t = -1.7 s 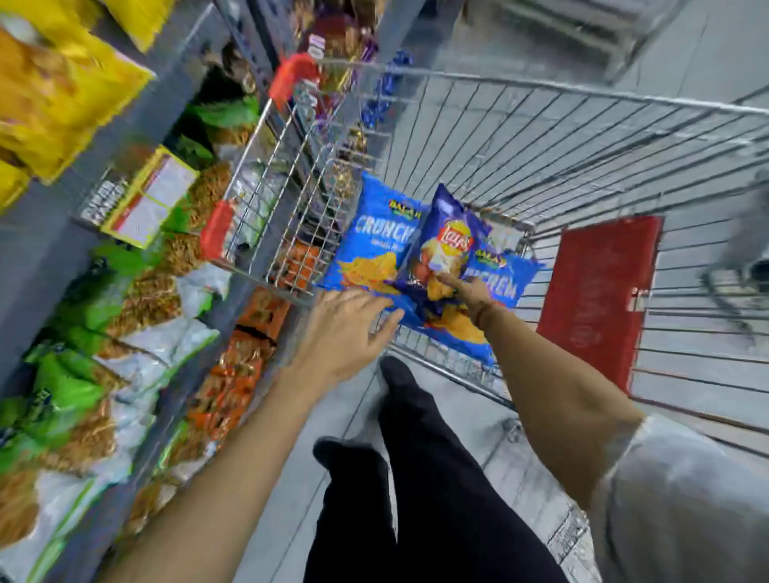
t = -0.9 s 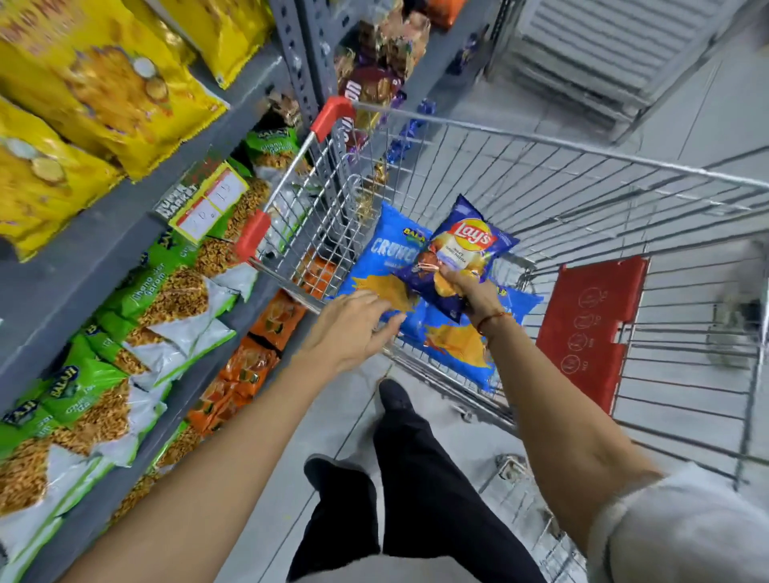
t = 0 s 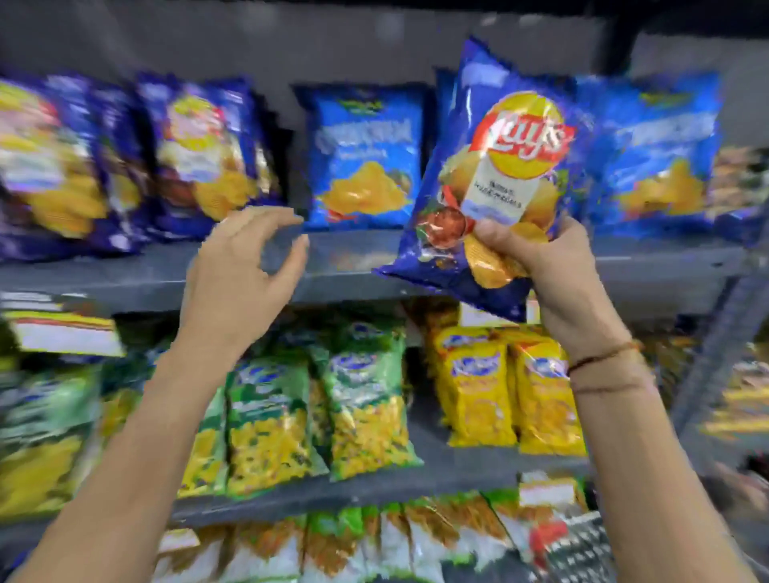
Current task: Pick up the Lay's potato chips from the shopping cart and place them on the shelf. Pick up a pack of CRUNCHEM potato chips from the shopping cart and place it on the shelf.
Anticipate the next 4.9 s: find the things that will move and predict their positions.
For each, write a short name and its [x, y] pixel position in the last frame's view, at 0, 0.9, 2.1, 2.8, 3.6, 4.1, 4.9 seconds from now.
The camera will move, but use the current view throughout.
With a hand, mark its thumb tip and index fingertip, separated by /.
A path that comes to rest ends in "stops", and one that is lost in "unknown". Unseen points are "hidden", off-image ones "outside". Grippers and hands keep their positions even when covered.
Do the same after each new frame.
dark blue Lay's chip bag: [496, 186] [197, 176] hidden hidden hidden hidden [223, 175]
blue Balaji Crunchem chip bag: outside outside outside outside outside outside [530, 148]
left hand: [301, 240]/[295, 221] [182, 282]/[164, 262] outside outside outside outside/[753, 432] [525, 192]/[465, 161]
right hand: [479, 231]/[482, 209] [187, 205]/[232, 172] outside outside outside outside [562, 139]/[589, 141]

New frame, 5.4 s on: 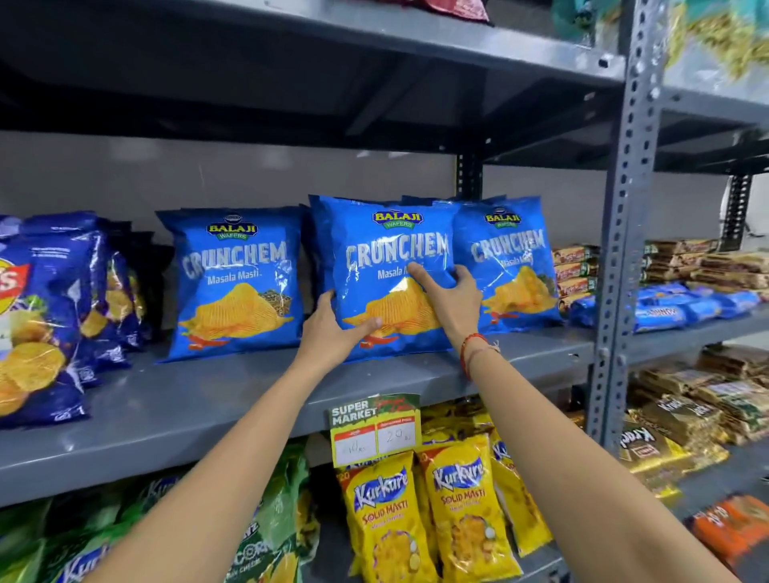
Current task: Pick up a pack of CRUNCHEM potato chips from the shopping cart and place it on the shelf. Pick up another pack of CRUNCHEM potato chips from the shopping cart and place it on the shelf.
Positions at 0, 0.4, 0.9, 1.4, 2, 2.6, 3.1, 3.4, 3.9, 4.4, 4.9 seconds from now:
blue Balaji Crunchem chip bag: outside outside outside outside outside outside outside [639, 409] [327, 231] [244, 284] [244, 293]
left hand: [383, 317]/[335, 290] [451, 357]/[427, 317] outside outside outside outside outside [565, 438]/[556, 419] [259, 283]/[222, 258] [205, 304]/[176, 296] [220, 306]/[189, 304]
right hand: [412, 262]/[442, 266] [482, 323]/[512, 309] outside outside outside outside outside [685, 513]/[714, 460] [329, 280]/[386, 241] [255, 254]/[281, 261] [262, 257]/[310, 251]

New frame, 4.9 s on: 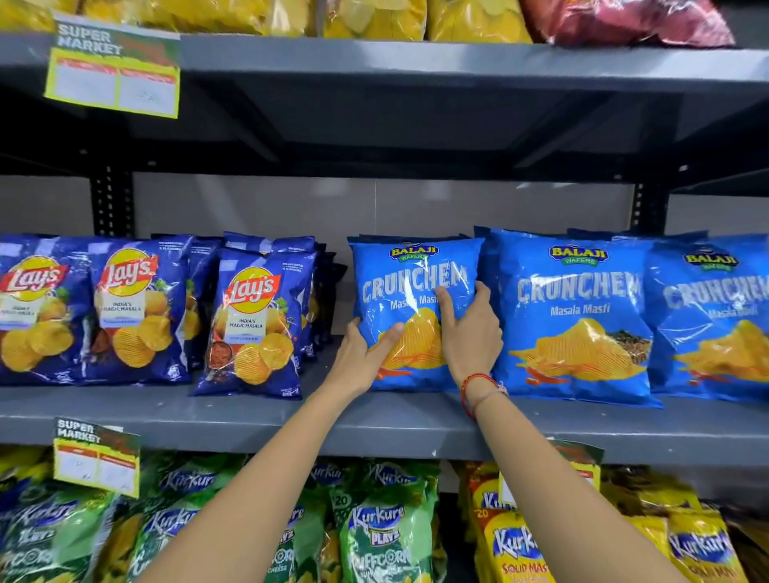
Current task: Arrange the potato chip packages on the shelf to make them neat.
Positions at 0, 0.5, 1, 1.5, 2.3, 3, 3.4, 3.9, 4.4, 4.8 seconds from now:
dark blue Lay's chip bag: [256, 321] [256, 321] [258, 318] [245, 312] [238, 316] stops
left hand: [403, 323]/[370, 317] [362, 329]/[326, 285] [235, 369]/[212, 328] [227, 368]/[192, 338] [375, 294]/[340, 284] [386, 306]/[378, 303] [382, 325]/[377, 309] [385, 351]/[376, 327] [379, 368]/[366, 337] [379, 371]/[366, 335]
right hand: [442, 283]/[480, 280] [416, 297]/[450, 273] [263, 379]/[297, 334] [255, 372]/[278, 344] [411, 287]/[446, 251] [432, 275]/[429, 282] [446, 277]/[444, 284] [462, 271]/[479, 310] [419, 347]/[458, 320] [423, 372]/[473, 341]

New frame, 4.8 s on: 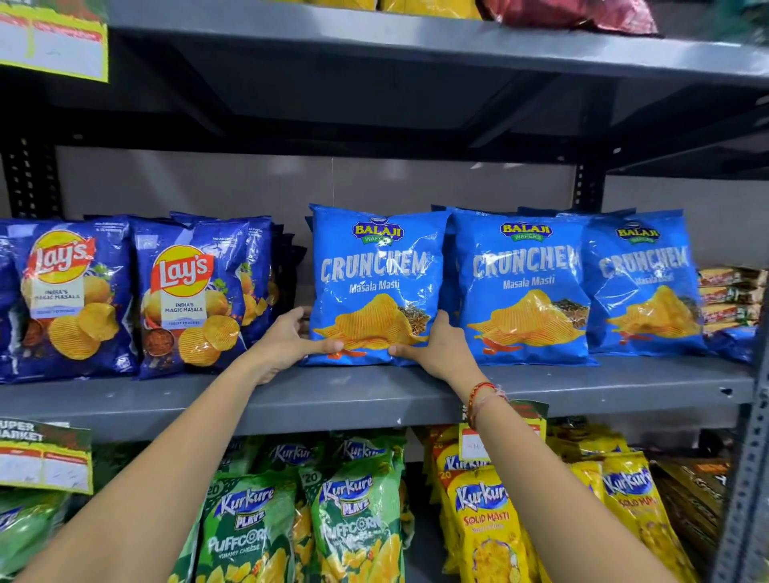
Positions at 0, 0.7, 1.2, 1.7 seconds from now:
left hand: [344, 348]/[329, 315] [493, 290]/[449, 261] [511, 304]/[459, 312] [512, 311]/[480, 306]
right hand: [387, 347]/[433, 315] [567, 274]/[583, 279] [548, 271]/[532, 285] [547, 282]/[556, 292]

